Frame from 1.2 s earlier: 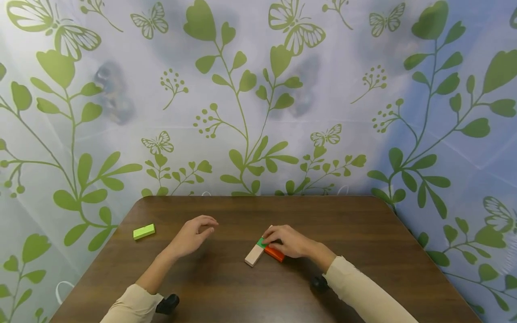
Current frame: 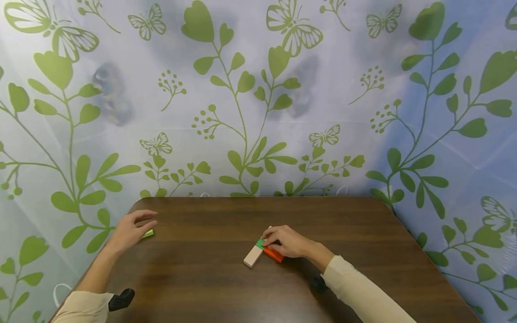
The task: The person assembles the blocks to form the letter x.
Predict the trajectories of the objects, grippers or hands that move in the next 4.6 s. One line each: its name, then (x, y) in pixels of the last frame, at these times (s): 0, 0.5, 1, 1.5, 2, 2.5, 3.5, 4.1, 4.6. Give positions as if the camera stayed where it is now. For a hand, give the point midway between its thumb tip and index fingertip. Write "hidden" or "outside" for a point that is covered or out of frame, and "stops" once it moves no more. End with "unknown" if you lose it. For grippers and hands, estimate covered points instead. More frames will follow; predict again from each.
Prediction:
lime green block: (145, 233) (145, 233) (145, 233) (143, 232) (144, 233) (141, 236) (154, 231) (168, 228) (175, 225)
left hand: (159, 219) (141, 223) (137, 227) (143, 231) (147, 234) (145, 237) (160, 234) (172, 230) (180, 228)

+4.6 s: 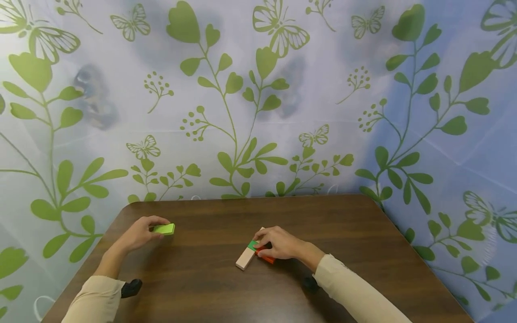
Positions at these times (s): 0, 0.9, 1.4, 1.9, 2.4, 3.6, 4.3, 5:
lime green block: (164, 229) (188, 226) (198, 226) (207, 227) (217, 230) (232, 234) (239, 236) (242, 237)
left hand: (169, 232) (194, 227) (203, 228) (212, 229) (222, 233) (237, 237) (243, 239) (247, 241)

